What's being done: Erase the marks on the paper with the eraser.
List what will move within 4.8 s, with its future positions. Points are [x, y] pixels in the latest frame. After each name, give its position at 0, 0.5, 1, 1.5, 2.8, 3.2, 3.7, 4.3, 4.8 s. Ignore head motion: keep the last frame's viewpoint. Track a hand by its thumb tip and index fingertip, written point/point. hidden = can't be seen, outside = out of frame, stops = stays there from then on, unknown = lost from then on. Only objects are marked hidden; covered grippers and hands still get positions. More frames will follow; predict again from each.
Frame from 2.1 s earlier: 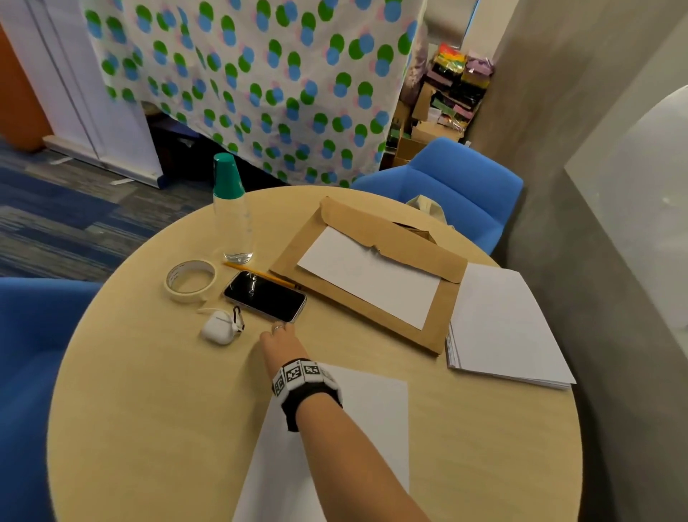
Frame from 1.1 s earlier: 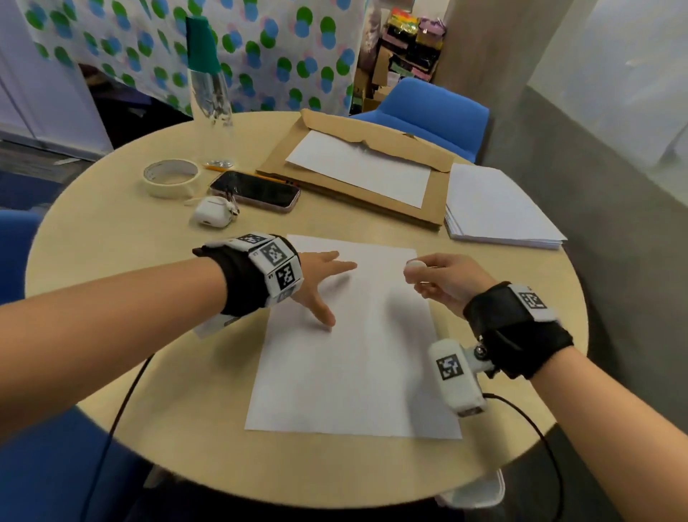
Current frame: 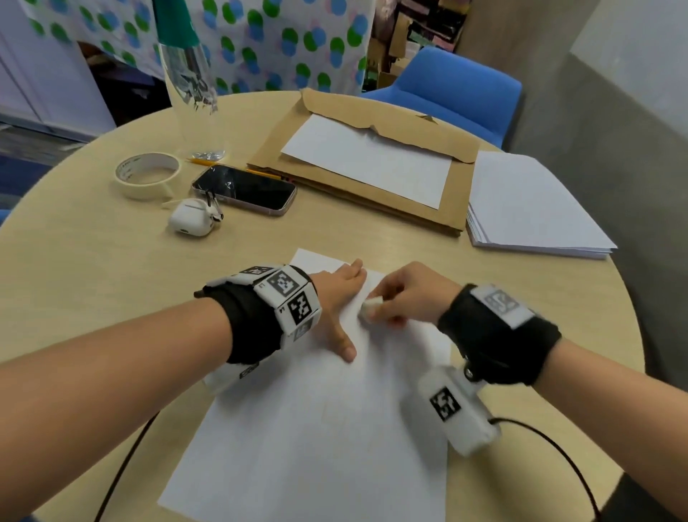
small white eraser: [371, 309] [372, 285] [372, 312] [378, 336] [395, 349] [393, 348] [396, 364] [397, 307] [399, 317]
white paper sheet with faint pencil marks: [339, 387] [336, 387] [336, 387] [323, 394] stops
left hand: [352, 356]/[364, 263] [353, 357]/[369, 265] [351, 359]/[370, 266] [351, 367]/[379, 274] [373, 373]/[391, 282] [375, 372]/[392, 282] [373, 375]/[395, 284] stops
right hand: [363, 313]/[366, 308] [360, 288]/[366, 284] [358, 322]/[368, 314] [368, 346]/[374, 338] [382, 362]/[389, 354] [379, 361]/[389, 353] [383, 380]/[385, 367] [385, 310]/[389, 305] [387, 326]/[393, 317]

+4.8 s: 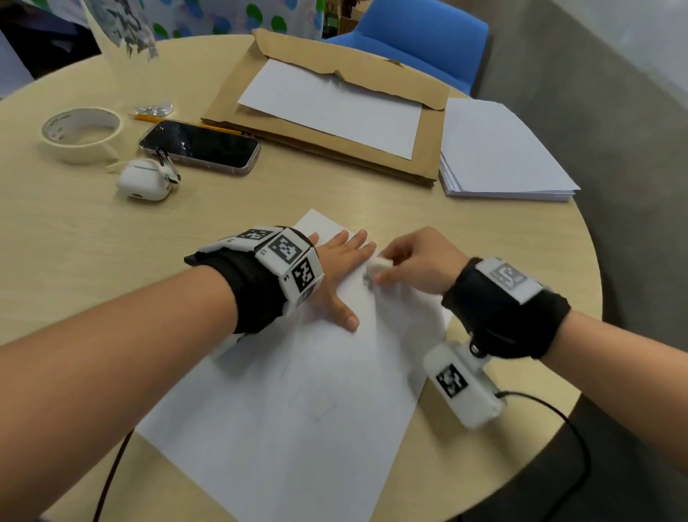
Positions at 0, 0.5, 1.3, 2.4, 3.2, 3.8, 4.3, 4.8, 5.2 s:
small white eraser: [378, 268] [381, 308] [385, 298] [385, 256] [385, 255] [391, 290] [406, 300] [349, 323] [358, 261]
white paper sheet with faint pencil marks: [312, 355] [313, 353] [315, 353] [310, 351] [311, 350] [314, 351] [311, 350] [299, 360] [297, 358]
left hand: [358, 328]/[374, 239] [358, 327]/[372, 238] [356, 327]/[373, 238] [357, 327]/[375, 238] [354, 326]/[376, 236] [354, 325]/[375, 237] [357, 325]/[375, 236] [307, 325]/[335, 232] [306, 329]/[335, 234]
right hand: [367, 278]/[372, 269] [372, 323]/[371, 312] [377, 312]/[376, 299] [375, 262]/[374, 251] [374, 259]/[372, 252] [386, 298]/[382, 284] [398, 302]/[398, 298] [351, 306]/[326, 325] [354, 252]/[342, 259]

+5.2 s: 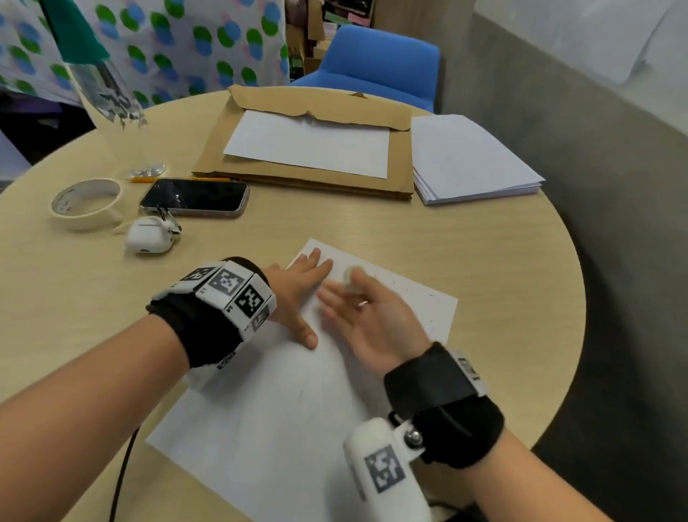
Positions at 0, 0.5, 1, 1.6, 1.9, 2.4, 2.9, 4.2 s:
small white eraser: [353, 277] [346, 264] [406, 305] [395, 274] [349, 288] [351, 291] [354, 294] [354, 321]
white paper sheet with faint pencil marks: [312, 377] [307, 379] [313, 378] [313, 358] [312, 356] [318, 359] [323, 357] [329, 356]
left hand: [315, 347]/[329, 256] [318, 346]/[328, 259] [316, 346]/[328, 256] [330, 356]/[348, 266] [327, 358]/[343, 262] [330, 361]/[345, 263] [335, 360]/[343, 262] [339, 358]/[343, 261]
right hand: [348, 270]/[338, 277] [343, 255]/[334, 253] [401, 295]/[399, 305] [385, 276]/[382, 273] [342, 288]/[349, 284] [318, 336]/[322, 322] [346, 291]/[355, 295] [347, 323]/[356, 325]

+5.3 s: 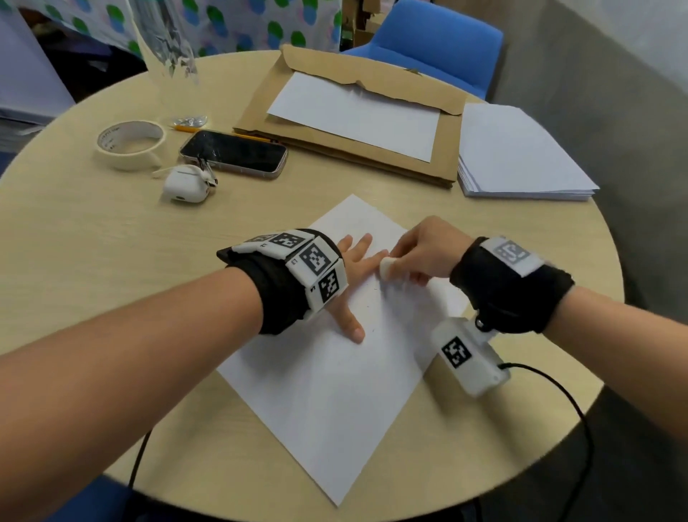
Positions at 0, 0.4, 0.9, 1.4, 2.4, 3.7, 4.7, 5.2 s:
small white eraser: [388, 268] [389, 266] [387, 268] [412, 308] [406, 286] [390, 299] [410, 284] [412, 318]
left hand: [356, 339]/[386, 245] [356, 339]/[383, 242] [356, 342]/[380, 242] [357, 341]/[380, 241] [372, 343]/[396, 252] [372, 348]/[397, 252] [377, 349]/[401, 252] [376, 350]/[403, 253]
right hand: [377, 275]/[385, 275] [381, 272]/[383, 272] [382, 271]/[386, 270] [405, 308]/[389, 299] [400, 293]/[398, 285] [382, 304]/[389, 299] [399, 290]/[411, 286] [404, 323]/[423, 324]

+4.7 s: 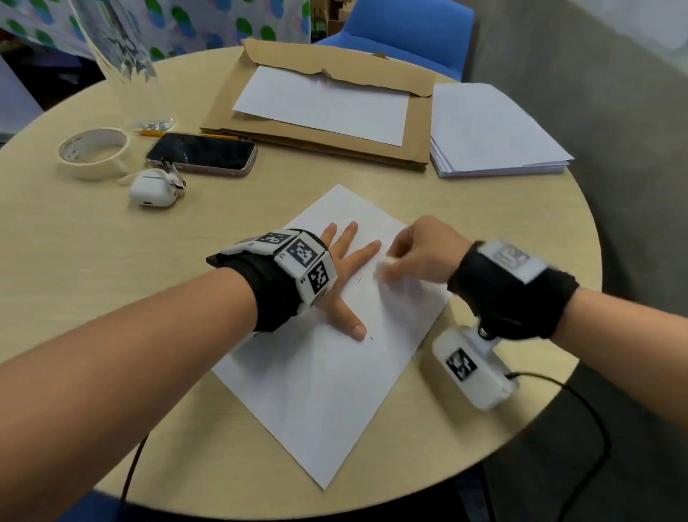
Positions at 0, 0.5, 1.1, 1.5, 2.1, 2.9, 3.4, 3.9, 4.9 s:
small white eraser: [384, 269] [386, 302] [381, 305] [390, 286] [392, 343] [402, 340] [379, 324] [387, 331] [414, 284]
left hand: [358, 337]/[377, 239] [356, 338]/[379, 239] [366, 347]/[380, 245] [365, 348]/[380, 245] [365, 351]/[383, 248] [367, 349]/[384, 247] [367, 351]/[384, 248] [367, 352]/[387, 249] [378, 332]/[390, 249]
right hand: [374, 275]/[385, 271] [380, 308]/[396, 307] [372, 308]/[386, 310] [380, 290]/[394, 289] [387, 357]/[402, 353] [395, 351]/[408, 349] [370, 331]/[388, 330] [380, 339]/[396, 332] [402, 288]/[409, 286]

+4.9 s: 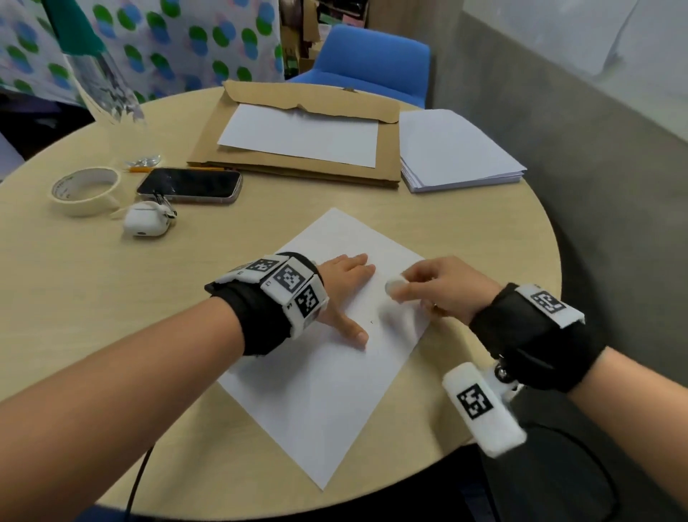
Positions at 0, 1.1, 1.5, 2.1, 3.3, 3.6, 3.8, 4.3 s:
small white eraser: [396, 287] [342, 262] [344, 275] [368, 327] [403, 248] [345, 292] [335, 308] [352, 298]
white paper sheet with faint pencil marks: [331, 336] [314, 337] [314, 339] [316, 335] [334, 331] [347, 321] stops
left hand: [368, 335]/[373, 259] [296, 324]/[318, 230] [296, 322]/[319, 237] [296, 325]/[323, 247] [312, 351]/[313, 260] [331, 356]/[322, 257] [327, 360]/[332, 262] [330, 357]/[330, 260]
right hand: [385, 291]/[392, 289] [333, 257]/[330, 262] [341, 267]/[339, 270] [359, 324]/[353, 325] [396, 243]/[393, 248] [340, 296]/[347, 300] [331, 322]/[340, 322] [351, 303]/[360, 301]

